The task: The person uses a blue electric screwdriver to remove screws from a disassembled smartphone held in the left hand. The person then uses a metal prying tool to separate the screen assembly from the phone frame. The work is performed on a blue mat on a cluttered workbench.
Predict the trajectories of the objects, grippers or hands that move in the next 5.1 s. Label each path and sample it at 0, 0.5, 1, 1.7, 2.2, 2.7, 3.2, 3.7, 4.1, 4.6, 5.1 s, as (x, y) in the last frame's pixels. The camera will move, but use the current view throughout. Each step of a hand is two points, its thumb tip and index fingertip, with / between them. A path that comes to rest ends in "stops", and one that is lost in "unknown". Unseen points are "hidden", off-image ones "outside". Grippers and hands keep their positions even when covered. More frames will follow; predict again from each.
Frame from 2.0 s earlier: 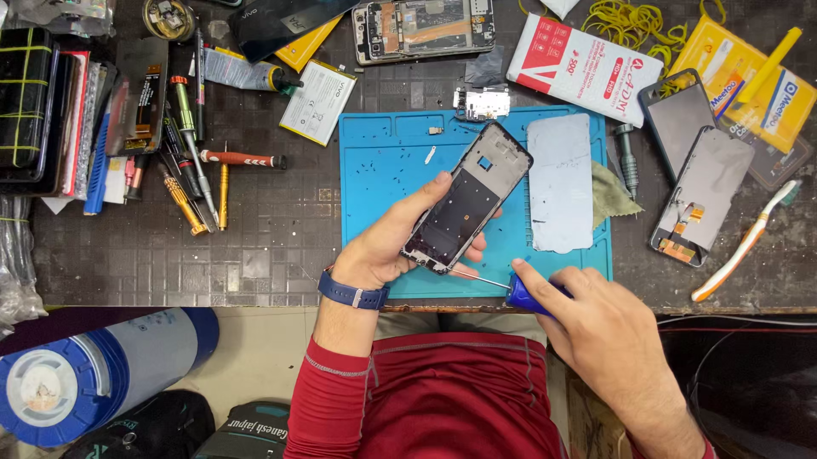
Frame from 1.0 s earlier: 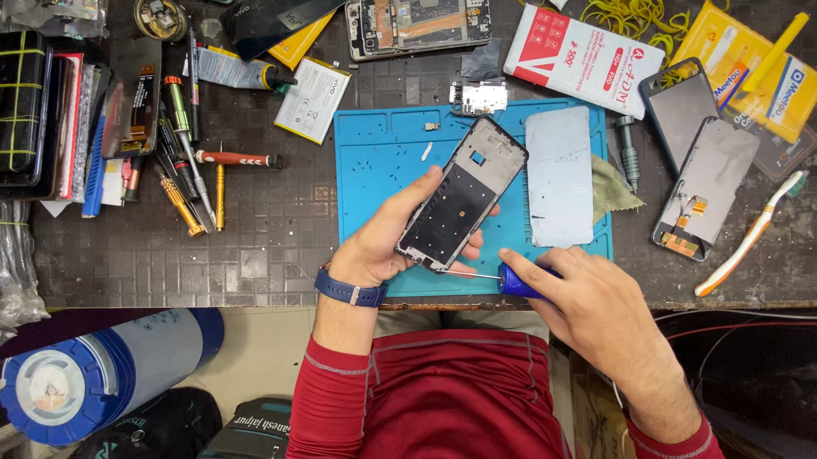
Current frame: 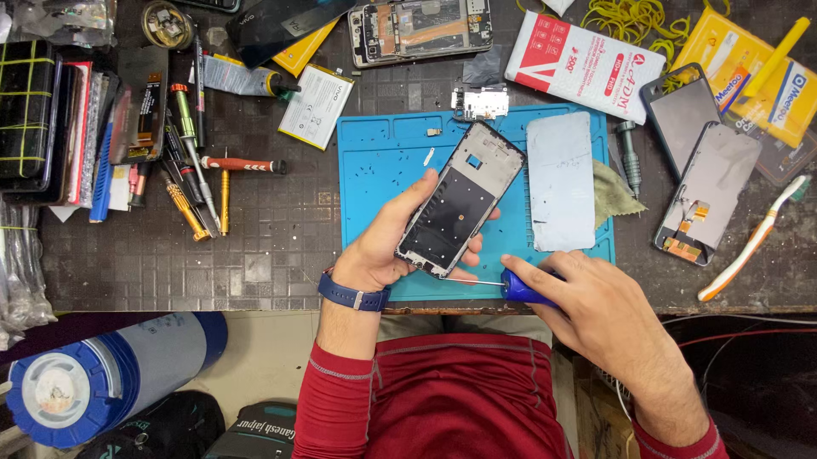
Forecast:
black and silver smartphone frame: (461, 200) (461, 202) (458, 201) (457, 202) (475, 216) (465, 209) stops
blue electric screwdriver: (529, 288) (536, 285) (531, 293) (532, 294) (540, 301) (556, 295) (560, 293) (561, 298) (557, 305) (560, 313) (584, 333)
left hand: (427, 168)/(491, 207) (428, 171)/(488, 208) (425, 169)/(486, 200) (425, 170)/(488, 204) (450, 188)/(487, 225) (462, 196)/(441, 191) (478, 253)/(482, 233) (473, 276)/(453, 282) (469, 283)/(442, 284) (471, 282)/(443, 281) (434, 210)/(396, 212)
right hand: (532, 308)/(505, 258) (539, 303)/(511, 247) (532, 311)/(508, 253) (532, 312)/(512, 257) (536, 317)/(518, 259) (541, 315)/(540, 251) (547, 310)/(545, 246) (548, 314)/(544, 254) (545, 326)/(541, 260) (547, 334)/(548, 271) (567, 348)/(577, 292)

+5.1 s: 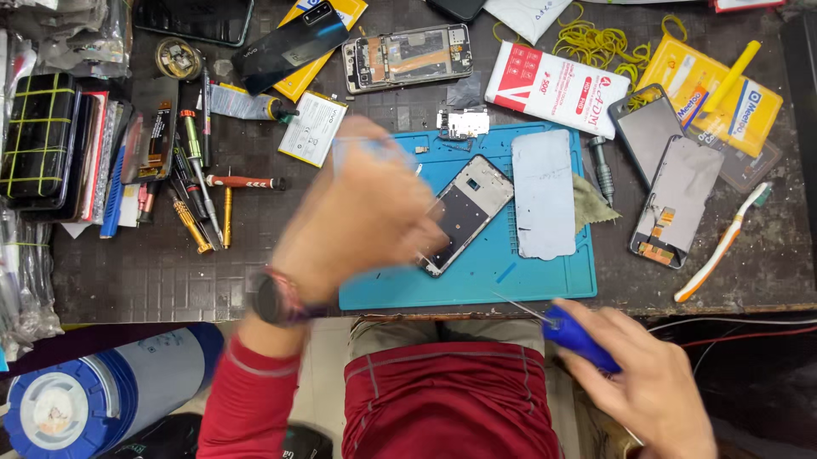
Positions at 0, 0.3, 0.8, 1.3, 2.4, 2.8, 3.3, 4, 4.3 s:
blue electric screwdriver: (576, 339) (600, 326) (580, 321) (581, 321) (537, 315) (534, 310) (532, 312) (533, 318) (534, 309)
left hand: (431, 221)/(397, 223) (391, 214)/(392, 211) (374, 173)/(339, 137) (482, 257)/(449, 203) (438, 188)/(468, 207) (433, 173)/(472, 209) (438, 175)/(471, 214) stops
right hand: (560, 355)/(568, 300) (582, 342)/(592, 284) (561, 334)/(569, 279) (562, 334)/(572, 281) (525, 327)/(530, 275) (520, 324)/(525, 274) (518, 325)/(520, 275) (519, 330)/(518, 278) (519, 322)/(523, 273)

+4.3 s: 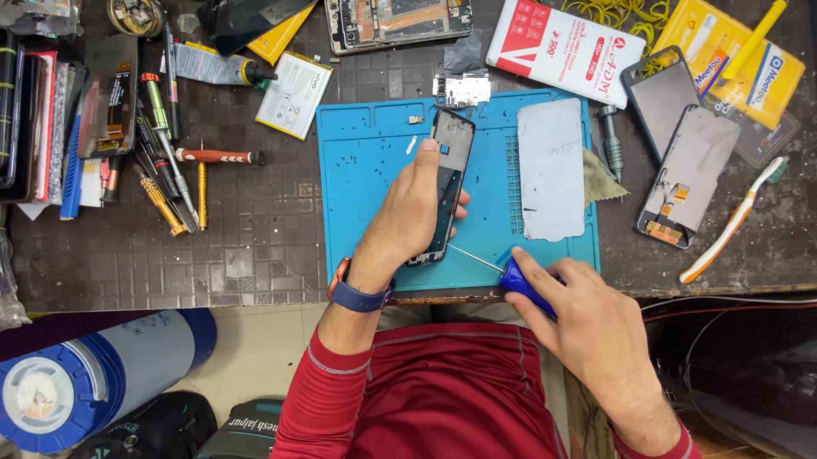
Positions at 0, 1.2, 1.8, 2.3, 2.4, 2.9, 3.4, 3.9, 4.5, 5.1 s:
black and silver smartphone frame: (442, 187) (448, 185) (448, 187) (448, 186) (445, 186) (415, 170) (394, 186) (390, 193) (393, 202) (398, 203)
blue electric screwdriver: (527, 286) (527, 279) (536, 260) (529, 280) (526, 289) (515, 312) (492, 323) (483, 335) (485, 335) (479, 327)
left hand: (426, 141)/(460, 185) (443, 143)/(459, 161) (440, 145)/(459, 177) (434, 142)/(460, 178) (433, 143)/(460, 181) (365, 158)/(445, 140) (324, 190)/(415, 150) (311, 210)/(396, 159) (310, 226)/(392, 168) (304, 220)/(401, 179)
right hand: (512, 299)/(517, 248) (510, 292)/(518, 239) (516, 269)/(530, 221) (512, 294)/(520, 243) (511, 302)/(516, 247) (508, 316)/(513, 268) (482, 331)/(489, 279) (479, 338)/(481, 290) (481, 338)/(481, 294) (473, 330)/(472, 288)

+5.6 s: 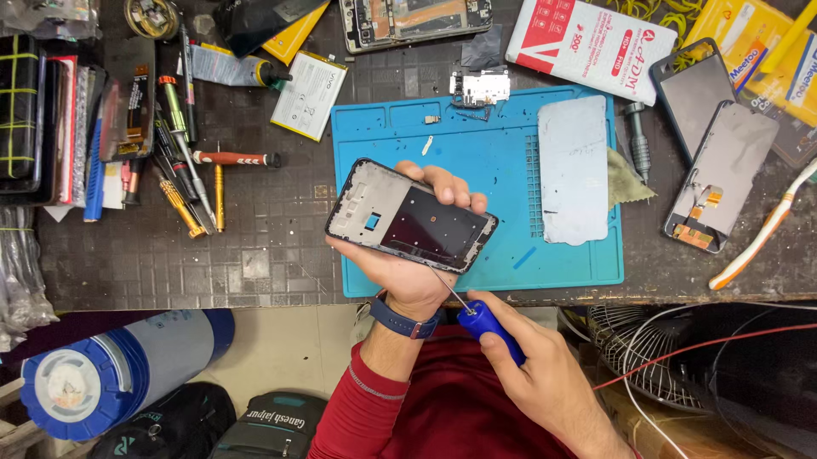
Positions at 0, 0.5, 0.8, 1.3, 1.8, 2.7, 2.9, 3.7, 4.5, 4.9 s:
black and silver smartphone frame: (411, 215) (410, 217) (420, 220) (421, 224) (418, 223) (443, 227) (447, 226) (455, 228) (462, 226) (465, 225)
left hand: (313, 237)/(415, 180) (312, 231)/(411, 187) (321, 242)/(419, 186) (315, 233)/(417, 182) (315, 234)/(413, 184) (345, 229)/(422, 181) (349, 226)/(422, 183) (361, 222)/(416, 178) (379, 231)/(409, 182) (384, 232)/(399, 191)

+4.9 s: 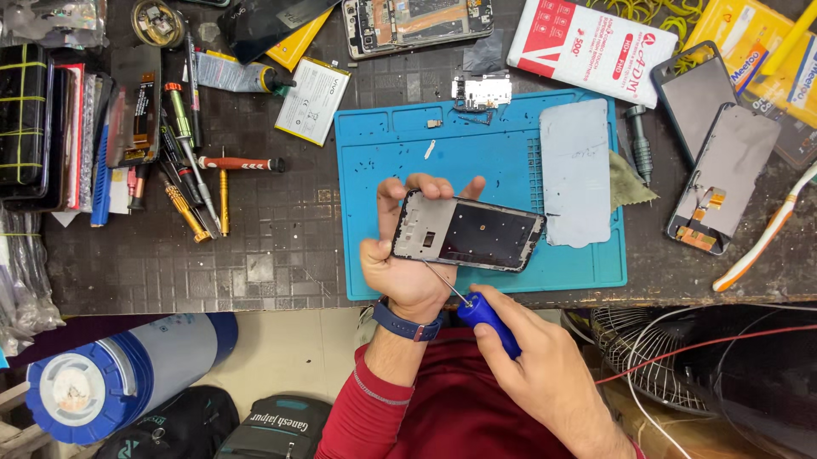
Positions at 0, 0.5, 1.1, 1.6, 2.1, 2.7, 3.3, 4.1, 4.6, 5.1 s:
black and silver smartphone frame: (467, 231) (467, 231) (470, 229) (468, 227) (471, 230) (473, 229) (468, 234) (507, 280) (520, 263) (540, 287)
blue electric screwdriver: (488, 323) (487, 324) (484, 327) (481, 328) (479, 330) (476, 329) (542, 327) (616, 319) (636, 316) (712, 306)
left hand: (387, 238)/(401, 198) (393, 240)/(399, 211) (395, 244)/(397, 215) (398, 244)/(394, 223) (401, 248)/(395, 228) (408, 250)/(397, 226) (365, 227)/(380, 227) (397, 251)/(411, 241) (393, 219)/(435, 228) (460, 272)/(522, 289)
right hand: (480, 329)/(484, 284) (479, 330)/(483, 285) (479, 332)/(480, 290) (477, 333)/(479, 291) (473, 335)/(473, 291) (473, 334)/(473, 291) (516, 339)/(528, 312) (577, 298)/(595, 298) (590, 298)/(624, 290) (638, 286)/(676, 277)

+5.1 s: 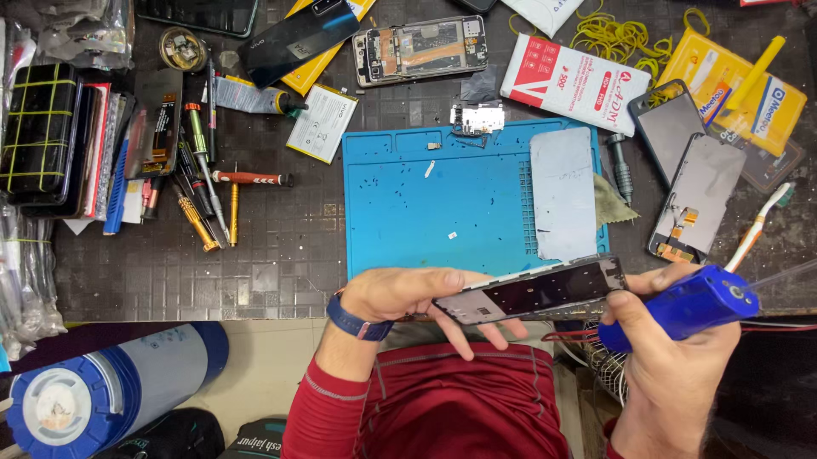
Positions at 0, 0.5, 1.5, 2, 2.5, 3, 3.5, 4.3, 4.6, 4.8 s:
black and silver smartphone frame: (529, 291) (489, 192) (450, 182) (439, 179) (431, 189) (425, 197) (427, 199) (418, 198) stops
blue electric screwdriver: (683, 309) (634, 323) (495, 332) (479, 336) (484, 333) (472, 327) stops
left hand: (455, 272)/(512, 293) (444, 218)/(521, 214) (401, 189)/(495, 197) (392, 186)/(492, 191) (396, 198)/(480, 186) (371, 193)/(466, 192) (369, 194)/(470, 193) (364, 194)/(458, 192) stops
right hand: (617, 292)/(650, 283) (591, 308)/(610, 299) (478, 337)/(497, 297) (464, 344)/(483, 302) (469, 340)/(488, 300) (456, 334)/(473, 295) (453, 329)/(467, 292) (451, 333)/(461, 303) stops

